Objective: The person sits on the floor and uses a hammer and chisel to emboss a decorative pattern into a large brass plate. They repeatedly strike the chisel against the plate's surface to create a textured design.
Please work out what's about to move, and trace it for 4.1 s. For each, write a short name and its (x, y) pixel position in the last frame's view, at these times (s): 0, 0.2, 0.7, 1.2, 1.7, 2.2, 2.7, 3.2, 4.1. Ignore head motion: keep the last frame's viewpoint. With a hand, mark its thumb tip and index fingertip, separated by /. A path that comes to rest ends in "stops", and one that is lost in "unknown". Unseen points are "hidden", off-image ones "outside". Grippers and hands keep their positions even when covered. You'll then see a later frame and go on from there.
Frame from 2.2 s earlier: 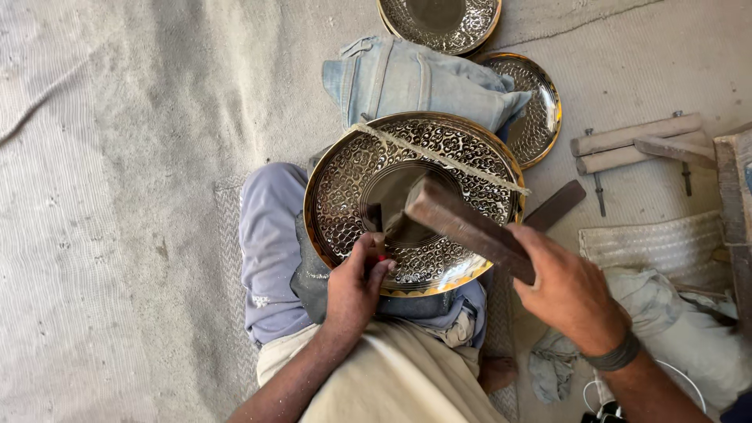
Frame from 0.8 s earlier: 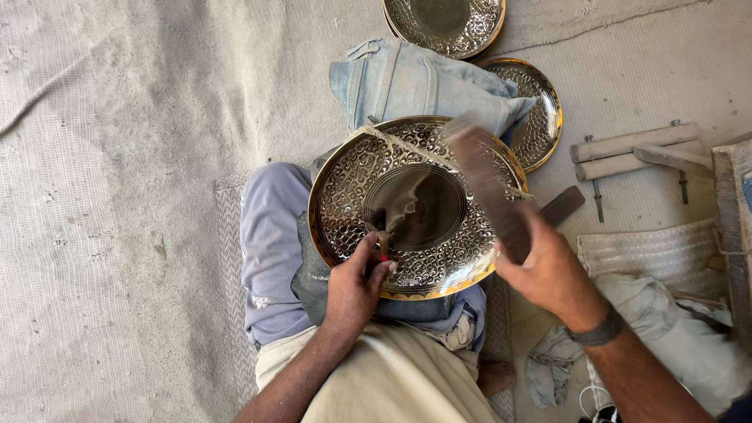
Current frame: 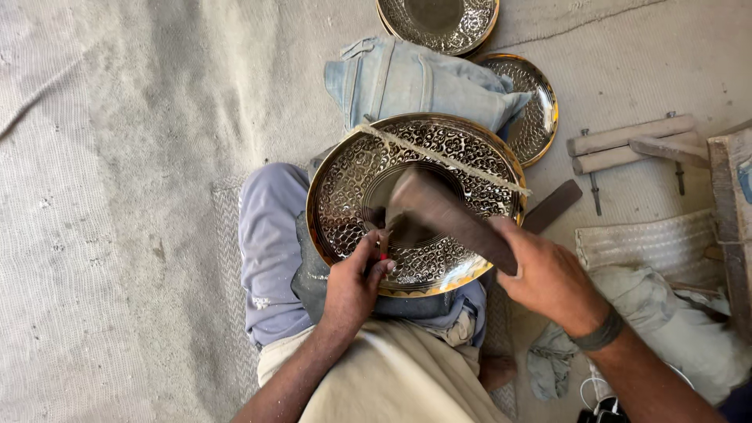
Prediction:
dark wooden mallet bar: (456, 221) (453, 239) (510, 251) (495, 291) (531, 284) (498, 278) (489, 279) (575, 292) (483, 281)
small chisel with red band: (383, 244) (383, 247) (391, 244) (424, 248) (427, 247) (426, 249) (427, 251) (431, 252) (432, 258)
left hand: (391, 266)/(379, 236) (389, 264)/(378, 233) (399, 258)/(395, 225) (417, 263)/(442, 232) (416, 262)/(442, 236) (416, 265)/(441, 235) (417, 264)/(443, 235) (420, 268)/(449, 241) (424, 268)/(453, 243)
right hand: (499, 271)/(494, 222) (507, 277)/(490, 224) (500, 296)/(526, 252) (488, 321)/(520, 293) (505, 317)/(529, 293) (504, 321)/(529, 285) (504, 328)/(531, 291) (509, 317)/(540, 300) (494, 325)/(515, 299)

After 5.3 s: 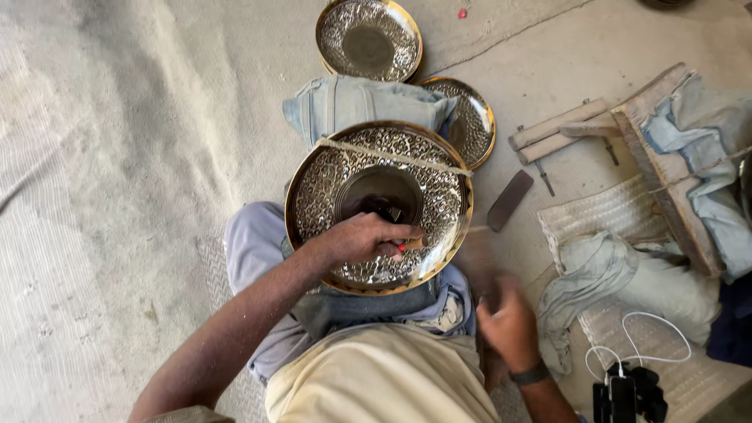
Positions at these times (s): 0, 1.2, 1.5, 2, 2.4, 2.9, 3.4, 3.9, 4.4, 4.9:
dark wooden mallet bar: (483, 270) (465, 249) (455, 235) (458, 246) (452, 251) (502, 235) (453, 254) (511, 238) (465, 242) (479, 252)
small chisel with red band: (408, 246) (389, 235) (391, 236) (391, 237) (392, 239) (393, 238) (392, 241) (392, 236) (390, 242) (390, 242)
left hand: (401, 262)/(423, 236) (390, 250)/(394, 219) (390, 254)/(396, 223) (390, 255)/(397, 223) (392, 254)/(399, 224) (392, 256)/(401, 224) (390, 254)/(403, 223) (387, 254)/(401, 224) stops
right hand: (483, 301)/(502, 278) (470, 291)/(489, 255) (474, 275)/(484, 238) (478, 285)/(488, 244) (483, 295)/(485, 253) (479, 277)/(496, 251) (478, 297)/(484, 260) (481, 277)/(501, 254) (476, 281)/(488, 249) (477, 287)/(491, 252)

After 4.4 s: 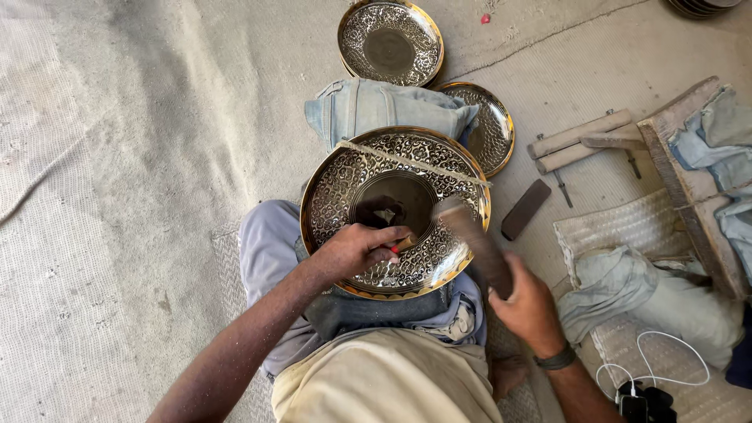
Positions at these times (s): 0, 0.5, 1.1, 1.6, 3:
dark wooden mallet bar: (477, 247) (491, 257) (492, 259) (482, 269) (479, 256)
right hand: (487, 287)/(500, 255) (488, 293)/(504, 257) (488, 304)/(503, 273) (482, 305)/(499, 272) (483, 296)/(495, 262)

